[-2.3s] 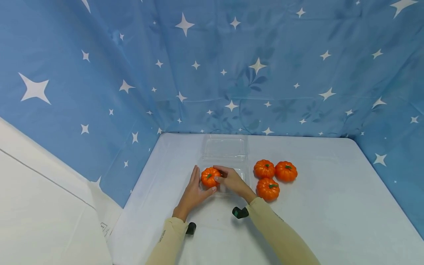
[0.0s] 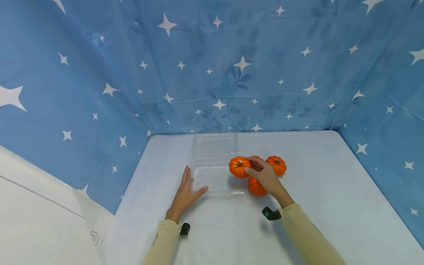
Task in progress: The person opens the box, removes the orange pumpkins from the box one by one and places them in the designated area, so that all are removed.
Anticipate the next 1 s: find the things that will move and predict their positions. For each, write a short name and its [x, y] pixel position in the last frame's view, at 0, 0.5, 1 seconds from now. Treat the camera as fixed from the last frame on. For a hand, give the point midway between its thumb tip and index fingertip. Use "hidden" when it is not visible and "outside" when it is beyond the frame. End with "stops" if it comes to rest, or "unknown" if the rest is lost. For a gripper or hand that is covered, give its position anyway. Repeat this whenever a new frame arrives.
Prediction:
orange pumpkin: [240, 167] [257, 167] [275, 173]
right hand: [249, 164] [268, 164] [287, 170]

